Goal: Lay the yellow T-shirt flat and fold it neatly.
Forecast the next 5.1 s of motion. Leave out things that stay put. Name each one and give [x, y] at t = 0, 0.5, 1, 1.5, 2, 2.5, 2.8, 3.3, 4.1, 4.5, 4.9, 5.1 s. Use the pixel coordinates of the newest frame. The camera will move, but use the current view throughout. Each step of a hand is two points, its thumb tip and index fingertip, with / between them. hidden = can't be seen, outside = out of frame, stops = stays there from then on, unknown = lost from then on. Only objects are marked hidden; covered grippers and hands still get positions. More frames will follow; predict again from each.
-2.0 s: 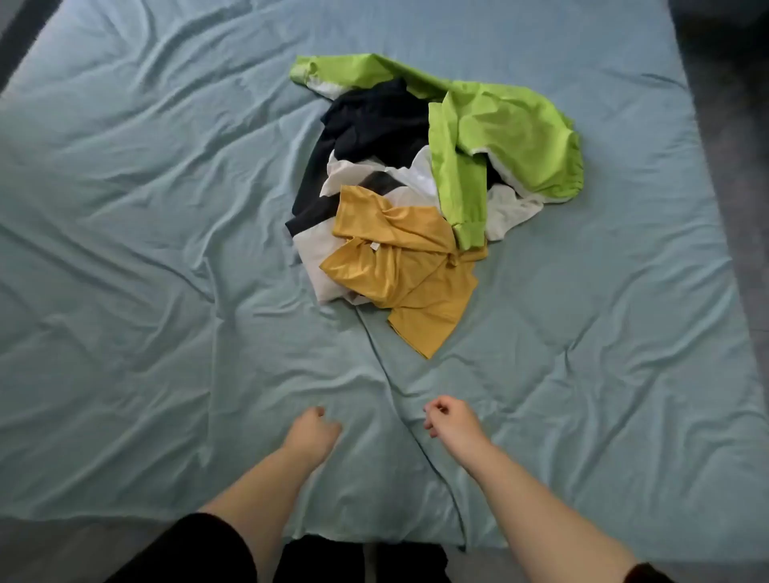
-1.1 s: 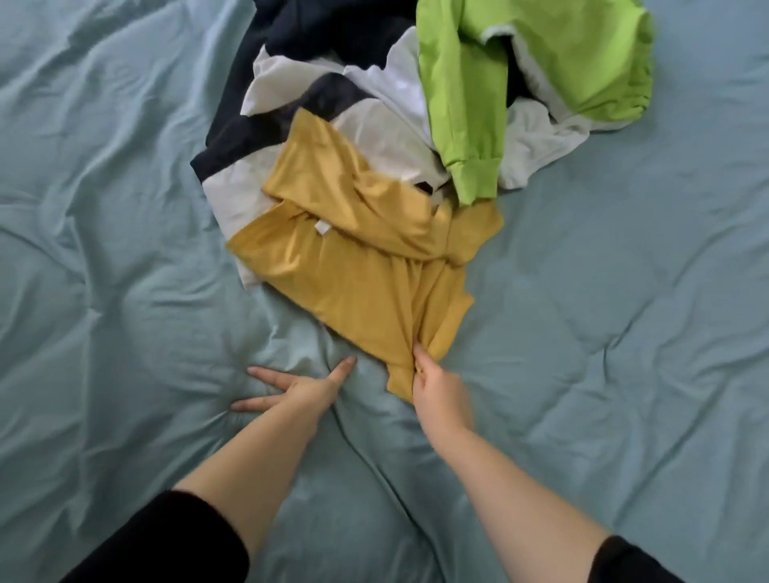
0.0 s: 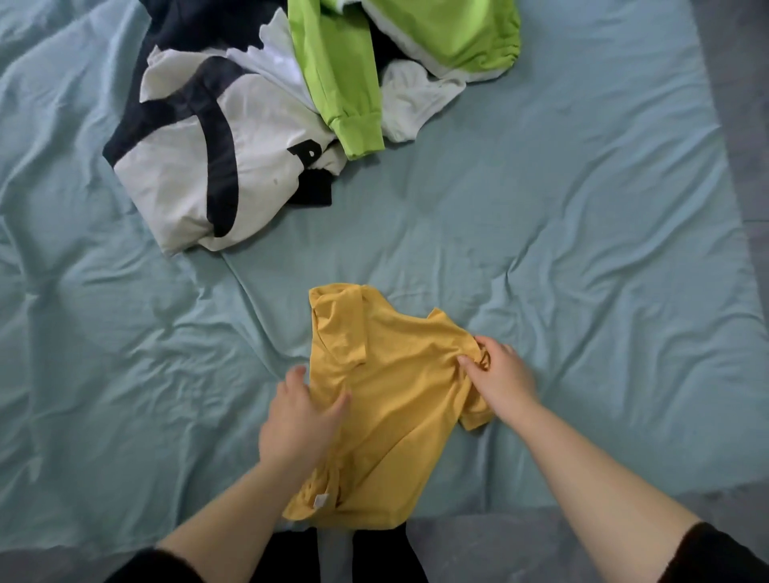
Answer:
yellow T-shirt: [382, 403] [391, 400] [393, 325] [387, 346] [392, 377] [388, 400] [390, 386] [361, 370] [365, 369] [393, 370] [399, 376] [392, 383]
left hand: [351, 385]/[307, 369] [334, 308]/[332, 298] [320, 273]/[283, 231] [316, 409]/[325, 409] [266, 463]/[268, 480] [289, 463]/[261, 472] [316, 341]/[288, 324] [259, 292]/[254, 317] [420, 357]/[366, 294] [429, 376]/[378, 307] [396, 455]/[382, 383] [405, 523]/[398, 469]
right hand: [461, 355]/[474, 340] [458, 327]/[463, 328] [453, 256]/[460, 240] [414, 452]/[417, 451] [491, 475]/[499, 484] [468, 466]/[480, 438] [356, 373]/[356, 356] [317, 353]/[323, 317] [479, 332]/[497, 337] [518, 305]/[521, 307] [482, 425]/[496, 445] [467, 497]/[478, 503]

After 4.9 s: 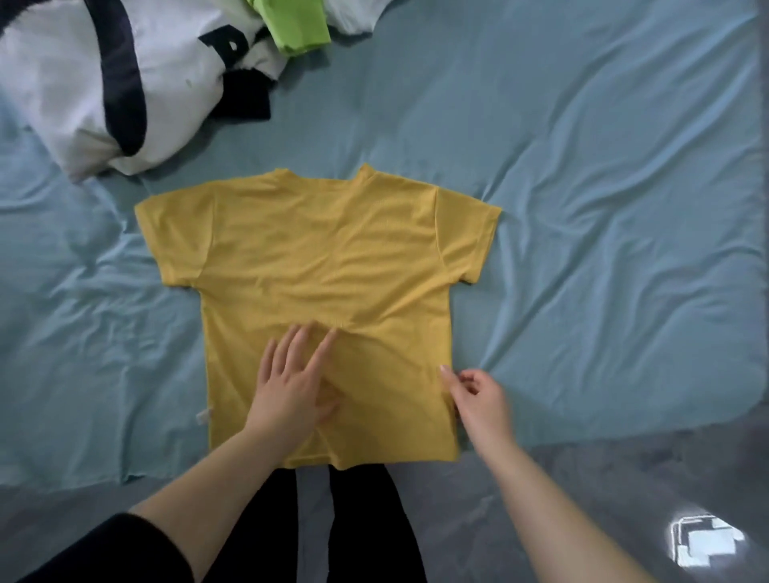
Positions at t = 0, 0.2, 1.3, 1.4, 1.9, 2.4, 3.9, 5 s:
yellow T-shirt: [327, 315] [328, 319] [329, 302] [328, 296] [321, 271] [325, 274] [331, 247] [339, 303]
left hand: [347, 397]/[331, 324] [353, 463]/[351, 411] [290, 391]/[287, 390] [265, 367]/[268, 365] [222, 281]/[244, 280] [228, 279]/[241, 281] [209, 193]/[197, 206] [218, 361]/[210, 365]
right hand: [441, 368]/[453, 387] [422, 438]/[432, 443] [405, 386]/[397, 385] [412, 374]/[399, 372] [399, 303]/[380, 285] [416, 306]/[429, 287] [448, 214]/[462, 228] [456, 356]/[466, 356]

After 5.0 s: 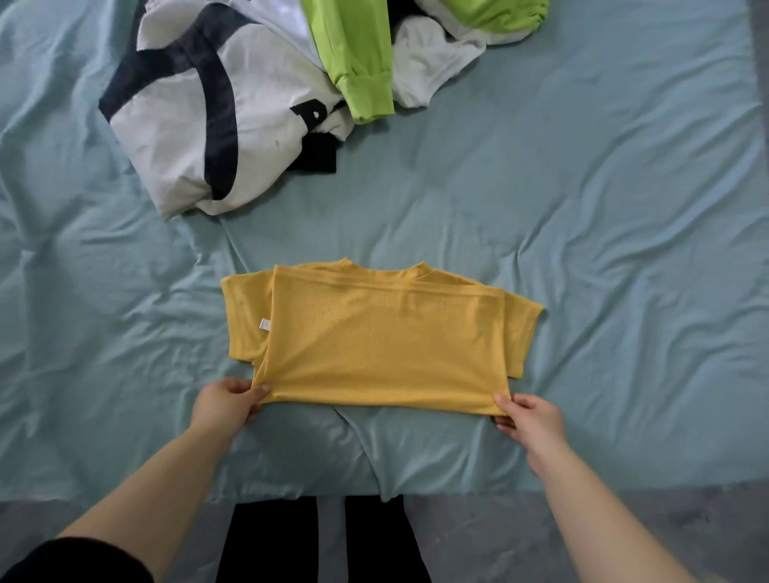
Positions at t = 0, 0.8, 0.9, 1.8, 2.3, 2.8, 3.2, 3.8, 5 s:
yellow T-shirt: [384, 339] [383, 333] [385, 330] [388, 323] [382, 331] [371, 334] [382, 340] [357, 338] [375, 340]
left hand: [269, 388]/[261, 392] [501, 317]/[501, 292] [493, 308]/[489, 281] [536, 328]/[504, 304] [472, 307]/[483, 296] [469, 360]/[475, 307] [287, 336]/[259, 308] [233, 333]/[225, 346] [284, 356]/[271, 360]
right hand: [495, 396]/[503, 396] [497, 369]/[499, 370] [499, 370]/[503, 373] [495, 367]/[501, 371] [484, 395]/[483, 374] [478, 399]/[481, 377] [333, 325]/[327, 313] [258, 301]/[262, 296] [303, 283]/[304, 301]

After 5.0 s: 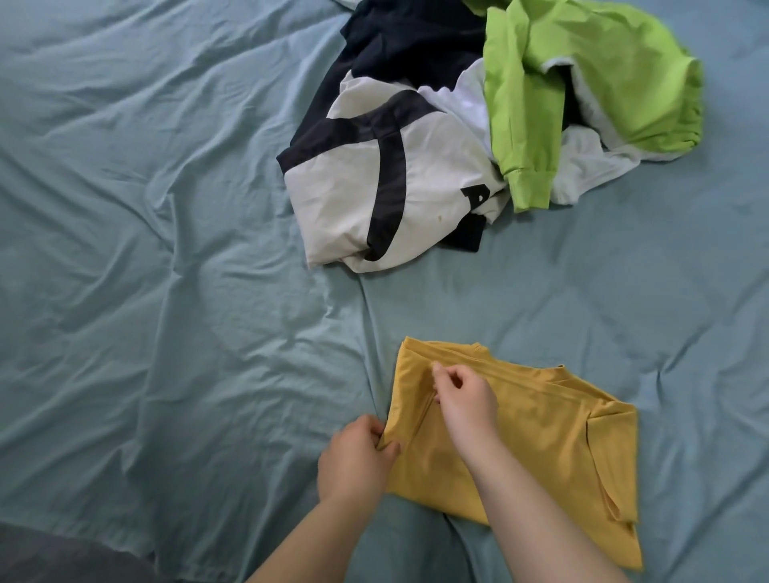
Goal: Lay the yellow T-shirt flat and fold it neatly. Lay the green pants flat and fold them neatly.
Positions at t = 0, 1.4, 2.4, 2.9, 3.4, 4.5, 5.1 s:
yellow T-shirt: [514, 445] [555, 455] [561, 456] [748, 384] [683, 395] [696, 392] [696, 392]
lime green pants: [565, 54] [565, 54] [565, 54] [565, 54] [565, 54] [584, 82] [590, 123]
left hand: [399, 436]/[384, 437] [625, 489]/[618, 477] [546, 438]/[547, 451] [745, 362]/[744, 344] [653, 430]/[633, 371] [503, 358]/[428, 285] [456, 334]/[474, 327]
right hand: [437, 360]/[434, 380] [648, 442]/[648, 422] [594, 466]/[587, 474] outside [731, 440]/[754, 420] [504, 282]/[507, 291] [460, 435]/[453, 428]

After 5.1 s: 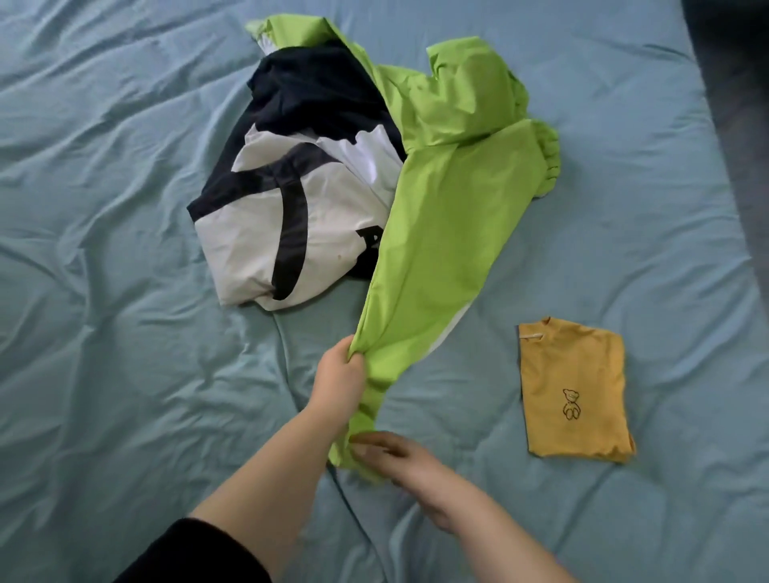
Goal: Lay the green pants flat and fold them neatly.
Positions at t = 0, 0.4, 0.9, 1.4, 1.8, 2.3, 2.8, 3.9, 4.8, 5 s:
lime green pants: [445, 174] [419, 235] [383, 324] [383, 389] [388, 501] [384, 524] [403, 472] [386, 277] [380, 301] [383, 301]
left hand: [352, 362]/[370, 353] [325, 485]/[352, 478] [314, 440]/[324, 432] [359, 515]/[319, 471] [456, 475]/[384, 362] [343, 537]/[325, 535] [319, 368]/[303, 390] [324, 378]/[327, 331] [262, 484]/[238, 516] [291, 464]/[274, 437]
right hand: [350, 453]/[348, 447] [393, 314]/[398, 324] [308, 513]/[299, 509] [401, 443]/[394, 427] [460, 563]/[426, 542] [490, 489]/[501, 481] [531, 395]/[543, 404] [353, 382]/[373, 417] [340, 477]/[334, 462] [337, 472]/[329, 463]

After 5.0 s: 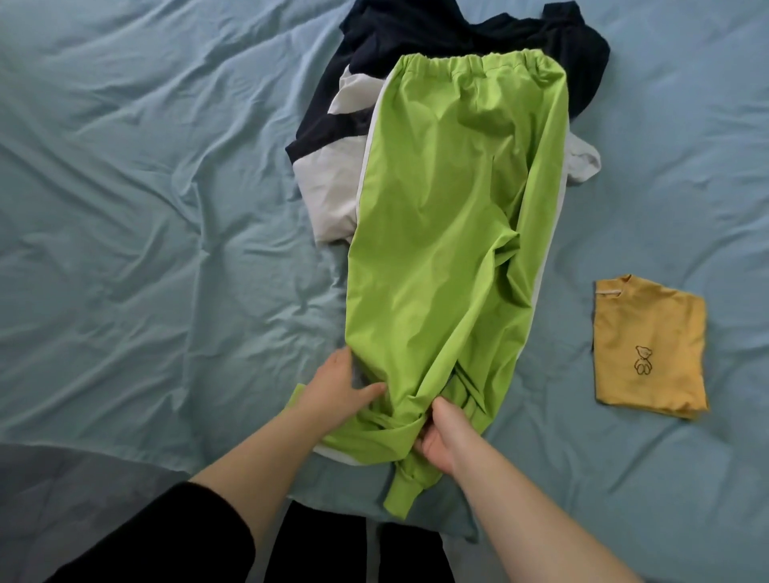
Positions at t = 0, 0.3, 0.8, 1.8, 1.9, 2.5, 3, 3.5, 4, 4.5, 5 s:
lime green pants: [454, 252] [452, 248] [452, 256] [454, 262] [451, 265] [453, 278] [454, 280] [462, 292] [483, 296] [464, 283] [445, 276]
left hand: [383, 381]/[364, 360] [381, 416]/[370, 402] [360, 413]/[348, 431] [300, 453]/[270, 410] [345, 439]/[317, 394] [500, 455]/[503, 471] [461, 452]/[463, 464] [514, 524]/[507, 518] [514, 405]/[503, 351] [455, 385]/[449, 337] [296, 349]/[293, 354]
right hand: [418, 395]/[408, 388] [399, 382]/[419, 392] [397, 414]/[389, 420] [399, 513]/[410, 542] [439, 477]/[442, 480] [527, 502]/[520, 481] [551, 462]/[536, 457] [582, 534]/[581, 534] [549, 424]/[559, 386] [495, 420]/[514, 375] [402, 375]/[405, 345]

